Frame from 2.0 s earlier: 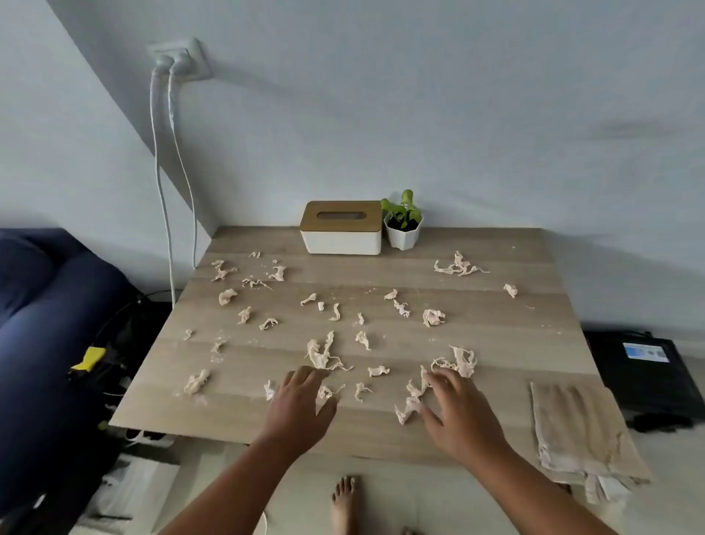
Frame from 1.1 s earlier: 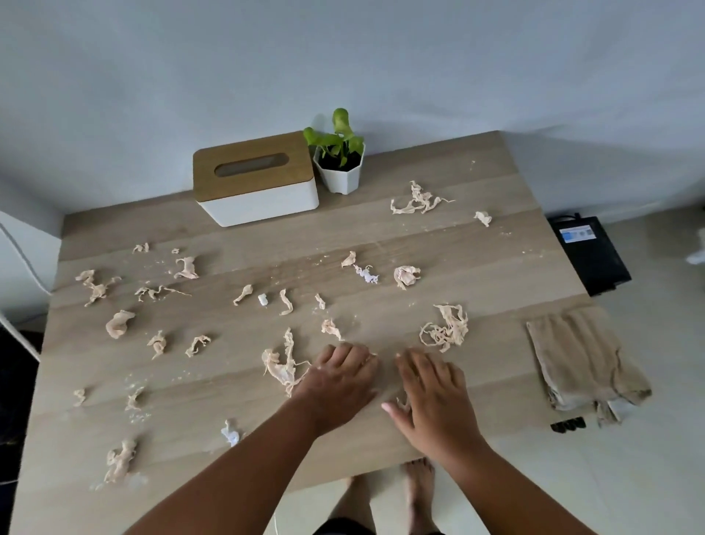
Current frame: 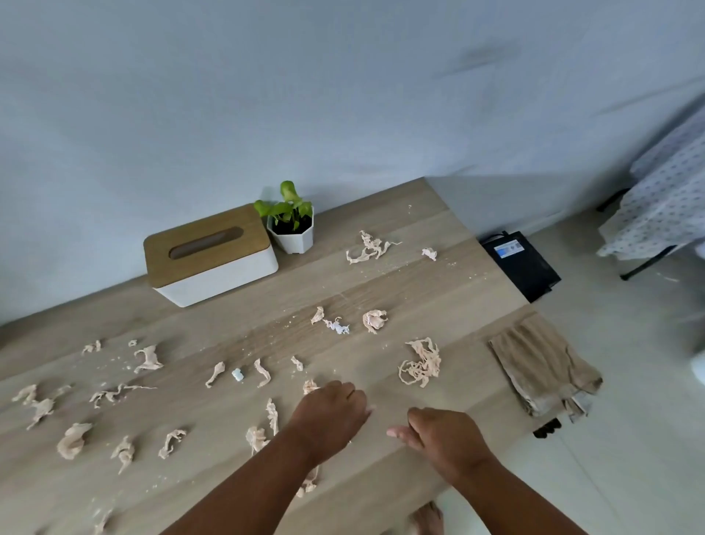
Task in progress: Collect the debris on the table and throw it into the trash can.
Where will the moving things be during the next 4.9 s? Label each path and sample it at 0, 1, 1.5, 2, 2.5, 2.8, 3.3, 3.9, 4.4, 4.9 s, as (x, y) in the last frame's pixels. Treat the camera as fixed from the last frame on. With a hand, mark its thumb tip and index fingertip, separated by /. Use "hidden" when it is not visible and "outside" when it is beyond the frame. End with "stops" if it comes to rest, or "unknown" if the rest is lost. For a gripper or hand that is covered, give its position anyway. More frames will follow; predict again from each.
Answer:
tangled stringy beige scrap: (421, 362) (421, 362) (414, 369) (410, 338) hidden hidden hidden hidden hidden hidden
left hand: (370, 406)/(350, 414) (374, 350)/(357, 353) (388, 326)/(369, 304) (386, 322)/(371, 326) (368, 346)/(362, 344) (345, 348)/(347, 340) (314, 356)/(328, 329) (331, 327)/(323, 317) (342, 319)/(319, 312) (352, 322)/(315, 327)
right hand: (391, 434)/(427, 439) (437, 381)/(418, 357) (406, 391)/(413, 346) (409, 353)/(419, 352) (422, 358)/(422, 355) (423, 350)/(414, 345) (406, 336)/(418, 339) (443, 322)/(426, 320) (443, 287)/(428, 283) (424, 263)/(433, 252)

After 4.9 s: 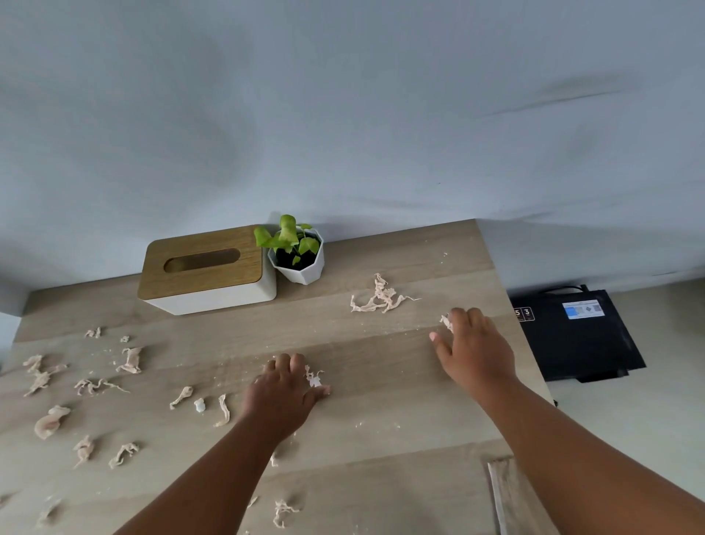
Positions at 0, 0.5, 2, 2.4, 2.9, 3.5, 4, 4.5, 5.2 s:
branching beige scrap: (381, 297) (381, 297) (381, 297) (368, 291) hidden hidden hidden hidden hidden
small beige scrap: (273, 459) hidden (263, 442) hidden hidden hidden hidden hidden hidden
left hand: (328, 387)/(293, 376) (312, 375)/(299, 381) (286, 442)/(256, 421) (278, 414)/(257, 423) (285, 407)/(259, 420) (283, 414)/(251, 422) (276, 409)/(257, 418) (269, 423)/(265, 440) (312, 483)/(312, 527)
right hand: (435, 337)/(453, 324) (444, 328)/(450, 328) (354, 320)/(387, 286) (365, 300)/(383, 287) (362, 297)/(381, 301) (359, 327)/(385, 334) (367, 356)/(382, 360) (375, 417)/(377, 430) outside

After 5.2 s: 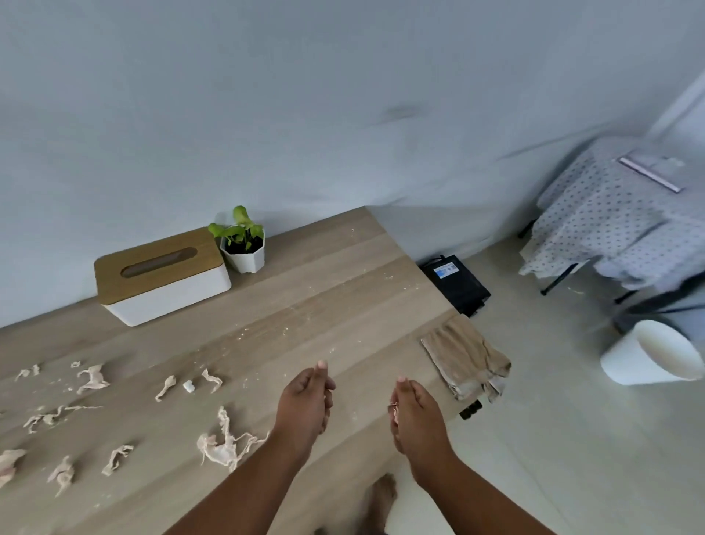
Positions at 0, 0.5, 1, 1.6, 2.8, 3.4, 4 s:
tangled stringy beige scrap: (393, 411) (481, 447) (576, 486) (641, 494) (593, 376) (558, 381) (511, 388)
round crumpled beige scrap: hidden hidden hidden hidden (558, 370) (528, 374) (481, 384)
left hand: (322, 363)/(331, 390) (393, 409)/(397, 431) (486, 429)/(499, 449) (563, 442)/(570, 458) (558, 364)/(561, 368) (520, 370)/(527, 365) (475, 378)/(477, 375)
right hand: (401, 377)/(393, 405) (473, 422)/(467, 451) (582, 452)/(577, 479) (641, 464)/(648, 489) (599, 376)/(583, 369) (554, 376)/(552, 373) (512, 382)/(506, 381)

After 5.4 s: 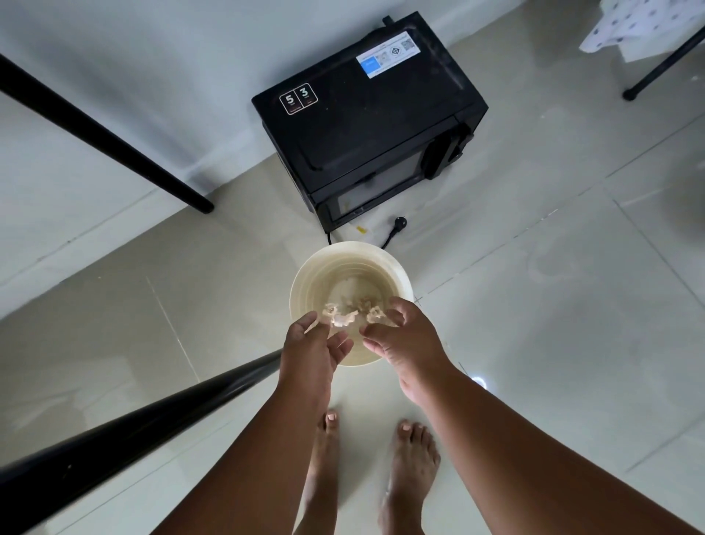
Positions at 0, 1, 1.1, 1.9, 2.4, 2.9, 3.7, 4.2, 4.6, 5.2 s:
left hand: (327, 321)/(321, 312) (372, 369)/(379, 353) (396, 406)/(410, 396) unknown
right hand: (357, 328)/(378, 298) (446, 348)/(443, 319) (481, 374)/(473, 344) unknown

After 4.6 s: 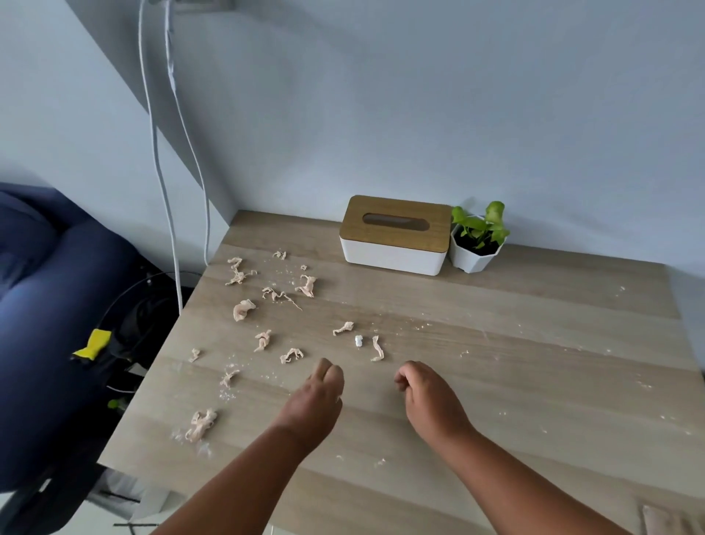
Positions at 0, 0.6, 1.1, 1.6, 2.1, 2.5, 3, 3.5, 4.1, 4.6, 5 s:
crumpled white paper scrap: (288, 451) (288, 451) (288, 451) (288, 451) (288, 451) (288, 451) (288, 451) (289, 445) (299, 401) (278, 382) hidden
tiny white wad: (359, 341) (359, 341) (359, 341) (360, 337) (368, 359) hidden hidden hidden hidden hidden hidden
left hand: (327, 398)/(334, 393) (339, 342)/(328, 340) (350, 332)/(349, 318) (321, 317)/(330, 314) (292, 344)/(277, 354) (257, 380)/(241, 401) (188, 410)/(172, 427) (201, 422)/(192, 422) (173, 364)/(173, 367) (191, 352)/(188, 348) (189, 354)/(181, 358)
right hand: (416, 390)/(400, 384) (369, 361)/(391, 354) (353, 347)/(375, 349) (364, 343)/(364, 347) (376, 375)/(367, 364) (370, 369)/(383, 397) (322, 415)/(315, 410) (286, 478)/(295, 462) (307, 412)/(300, 392) (288, 389)/(278, 383) (247, 380)/(247, 383)

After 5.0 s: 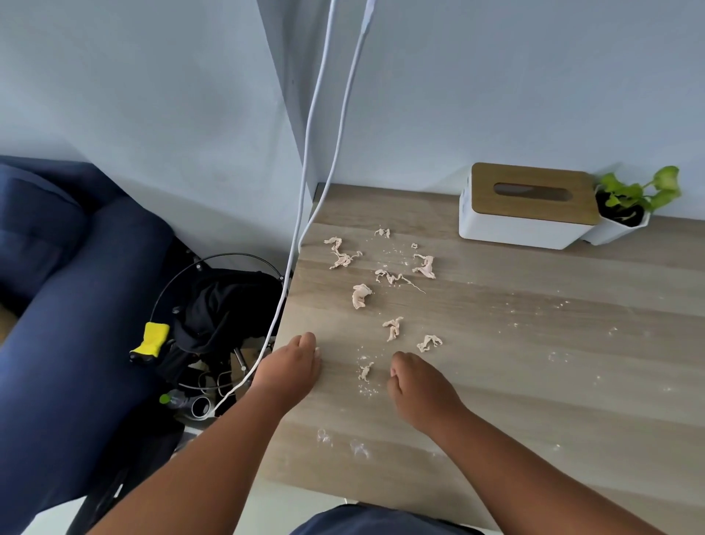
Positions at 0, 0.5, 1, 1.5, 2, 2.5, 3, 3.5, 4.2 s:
left hand: (315, 349)/(305, 354) (310, 349)/(311, 349) (311, 354)/(307, 360) (332, 340)/(335, 346) (397, 324)/(382, 318) (397, 325)/(390, 322) (385, 320)/(379, 325) (365, 293)/(367, 291) (366, 296)/(357, 299)
right hand: (397, 374)/(398, 377) (389, 373)/(380, 367) (366, 369)/(367, 367) (434, 359)/(421, 350) (435, 341)/(449, 329) (440, 357)/(442, 349) (454, 339)/(440, 323) (454, 317)/(439, 302) (422, 266)/(431, 262)

